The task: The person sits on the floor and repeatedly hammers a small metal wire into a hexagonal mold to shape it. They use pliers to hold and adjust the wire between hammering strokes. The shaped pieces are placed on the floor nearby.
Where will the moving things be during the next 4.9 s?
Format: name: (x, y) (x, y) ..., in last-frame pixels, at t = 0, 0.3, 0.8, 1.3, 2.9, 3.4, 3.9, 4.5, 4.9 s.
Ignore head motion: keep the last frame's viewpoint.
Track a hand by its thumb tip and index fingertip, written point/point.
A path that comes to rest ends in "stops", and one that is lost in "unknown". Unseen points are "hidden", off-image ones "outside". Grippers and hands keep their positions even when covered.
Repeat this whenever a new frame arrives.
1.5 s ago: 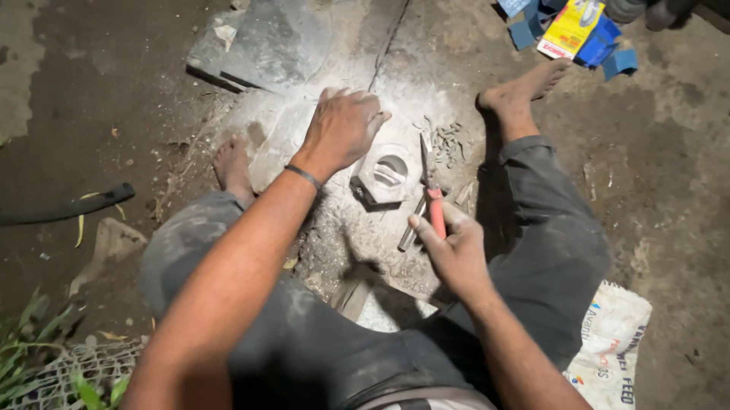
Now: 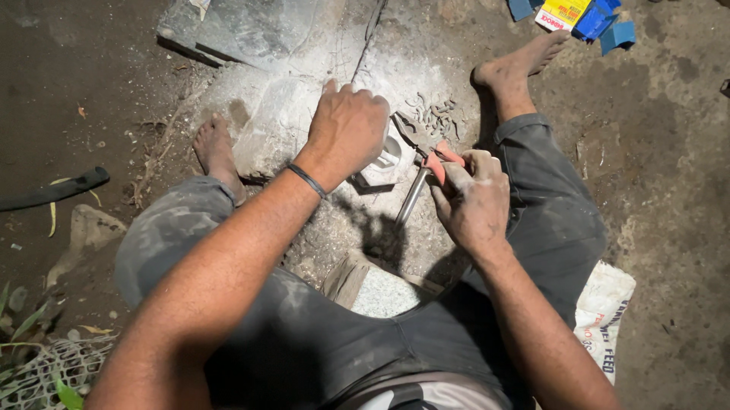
red-handled pliers: (428, 153) (420, 160) (392, 186) (366, 192) (381, 222) stops
metal-handled hammer: (413, 194) (413, 194) (413, 194) (413, 194) (413, 194) (413, 194) (413, 194) (413, 194) (442, 169)
short red-coated wire: hidden hidden hidden hidden hidden hidden hidden (424, 104) (392, 116)
left hand: (392, 142)/(364, 123) (388, 142)/(370, 112) (334, 83)/(344, 87) (324, 73)/(331, 71) (349, 134)/(346, 108) (195, 55)/(179, 62) (373, 71)/(374, 69) (419, 103)/(417, 105) (381, 122)/(385, 114)
right hand: (434, 189)/(445, 166) (429, 196)/(433, 159) (381, 221)/(383, 217) (370, 220)/(383, 217) (568, 270)/(582, 273) (493, 103)/(505, 93) (434, 111)/(450, 107) (432, 120)/(442, 117) (419, 187)/(436, 193)

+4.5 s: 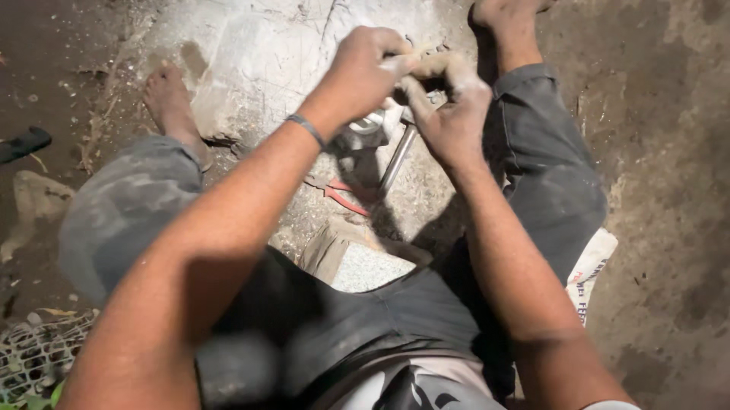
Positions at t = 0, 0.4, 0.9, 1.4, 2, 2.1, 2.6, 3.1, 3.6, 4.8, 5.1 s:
metal-handled hammer: (399, 154) (421, 140) (464, 118) (440, 145) (504, 133) (503, 161) (483, 153) (413, 143) (460, 120) (443, 130) (444, 128)
short red-coated wire: (408, 65) (371, 78) (396, 111) (399, 120) (402, 125) (402, 123) (400, 122) (402, 113) (399, 116) (400, 113) (403, 119)
left hand: (403, 64)/(401, 65) (359, 84)/(363, 74) (387, 104)/(389, 106) (388, 109)/(393, 110) (390, 111)/(399, 112) (391, 112)/(399, 113) (391, 112)/(405, 106) (403, 139)/(393, 122) (389, 121)/(385, 113) (391, 115)/(392, 109) (393, 117)/(391, 114)
right hand: (418, 85)/(429, 83) (401, 157)/(419, 163) (443, 140)/(447, 153) (415, 161)/(423, 177) (449, 148)/(456, 153) (440, 147)/(447, 152) (434, 150)/(434, 161) (400, 168)/(404, 180) (426, 144)/(432, 161) (417, 150)/(421, 162) (417, 146)/(421, 155)

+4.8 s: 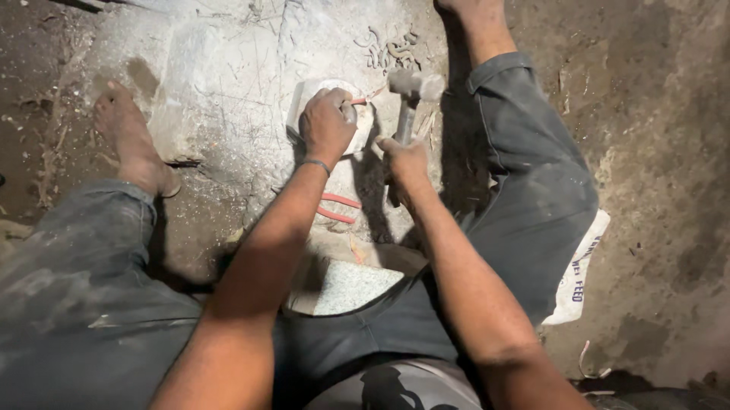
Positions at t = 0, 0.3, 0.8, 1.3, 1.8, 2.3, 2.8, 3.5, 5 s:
metal-handled hammer: (407, 115) (407, 113) (428, 115) (390, 123) (402, 112) (413, 106) (429, 86) (384, 128) (382, 175)
short red-coated wire: (357, 101) (361, 108) (360, 95) (357, 102) (359, 98) (360, 93) (361, 94) hidden (346, 121)
left hand: (347, 105)/(348, 99) (350, 107)/(348, 105) (353, 107)/(349, 100) (356, 102)/(349, 105) (351, 103)/(347, 105) (353, 104)/(347, 104) (351, 102)/(349, 99) (348, 102)/(348, 99) (293, 30)/(291, 25)
right hand: (382, 140)/(389, 153) (380, 136)/(386, 147) (396, 139)/(409, 156) (377, 144)/(390, 157) (385, 138)/(396, 151) (389, 137)/(396, 152) (397, 125)/(405, 141) (380, 144)/(392, 156) (346, 125)/(351, 118)

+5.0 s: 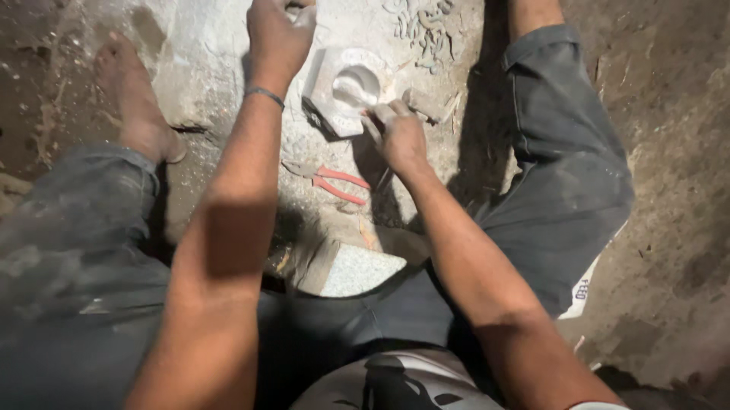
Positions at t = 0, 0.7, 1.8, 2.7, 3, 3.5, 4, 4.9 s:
red-handled pliers: (326, 180) (326, 180) (326, 180) (326, 180) (326, 180) (329, 178) (329, 195) (419, 132)
short red-coated wire: (366, 112) hidden hidden (399, 73) (386, 50) (323, 85) (331, 63) (340, 89)
left hand: (318, 14)/(316, 8) (306, 18)/(308, 16) (310, 21)/(306, 18) (386, 77)/(393, 67) (387, 60)/(389, 49) (331, 66)/(325, 57) (330, 45)/(337, 42) (346, 79)/(351, 72)
right hand: (366, 116)/(372, 109) (361, 112)/(367, 106) (366, 113)/(370, 110) (400, 81)/(408, 78) (390, 93)/(405, 76) (337, 184)/(346, 173) (350, 211)/(350, 207) (402, 163)/(411, 138)

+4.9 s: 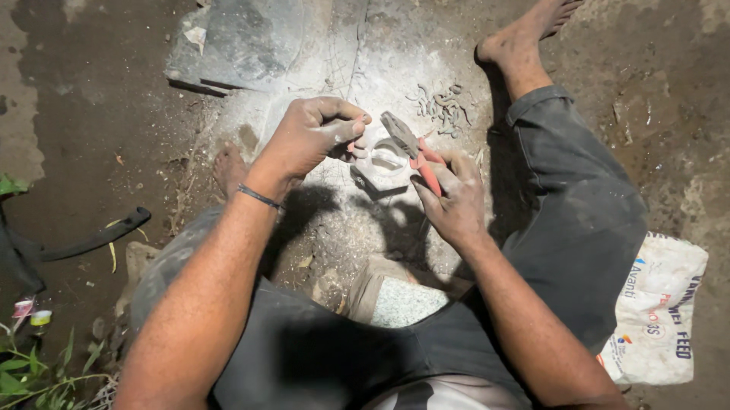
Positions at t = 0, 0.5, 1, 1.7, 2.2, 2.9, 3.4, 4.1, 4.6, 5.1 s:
red-handled pliers: (414, 151) (408, 152) (402, 150) (357, 153) (372, 192) (353, 153) (358, 157) (339, 159) (351, 224) (374, 194)
short red-coated wire: (357, 134) (360, 140) (359, 139) (339, 70) (283, 33) (316, 50) (335, 61) (323, 53) (260, 33) (301, 42)
left hand: (360, 126)/(364, 122) (367, 133)/(368, 129) (365, 130)/(364, 128) (344, 73)/(347, 83) (276, 39)/(293, 46) (319, 59)/(328, 62) (339, 73)/(342, 77) (327, 65)/(327, 69) (263, 43)/(266, 54) (306, 54)/(316, 47)
right hand: (417, 186)/(419, 165) (417, 187)/(417, 163) (415, 187)/(417, 162) (355, 191)/(365, 213) (374, 229)/(390, 242) (359, 196)/(354, 191) (368, 195)/(371, 211) (353, 192)/(348, 200) (355, 261)/(376, 277) (381, 226)/(397, 221)

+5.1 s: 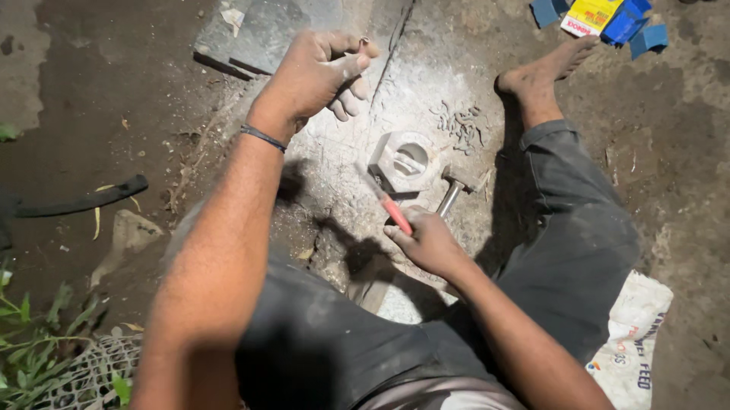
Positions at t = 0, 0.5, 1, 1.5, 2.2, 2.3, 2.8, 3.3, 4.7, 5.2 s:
red-handled pliers: (387, 202) (381, 224) stops
metal-handled hammer: (451, 196) (445, 176) (451, 134) (421, 113) (409, 120) (401, 126) (400, 131) (394, 128) (418, 122) (414, 111)
short red-coated wire: (363, 47) (374, 116) (385, 127) (384, 126) (386, 132) hidden hidden hidden (383, 129) (378, 134)
left hand: (367, 58)/(374, 54) (368, 118)/(366, 114) (373, 132)/(372, 128) (373, 133)/(373, 130) (374, 132)/(373, 131) (375, 132)/(374, 133) (376, 136)/(376, 130) (372, 137)/(373, 132) (366, 130)/(370, 134) (365, 130)/(371, 131)
right hand: (389, 234)/(404, 231) (433, 191)/(445, 198) (443, 154)/(444, 161) (417, 143)/(423, 151) (405, 147)/(415, 158) (399, 149)/(409, 155) (396, 153)/(407, 156) (397, 146)/(408, 149) (416, 138)/(416, 150) (416, 134)/(421, 142)

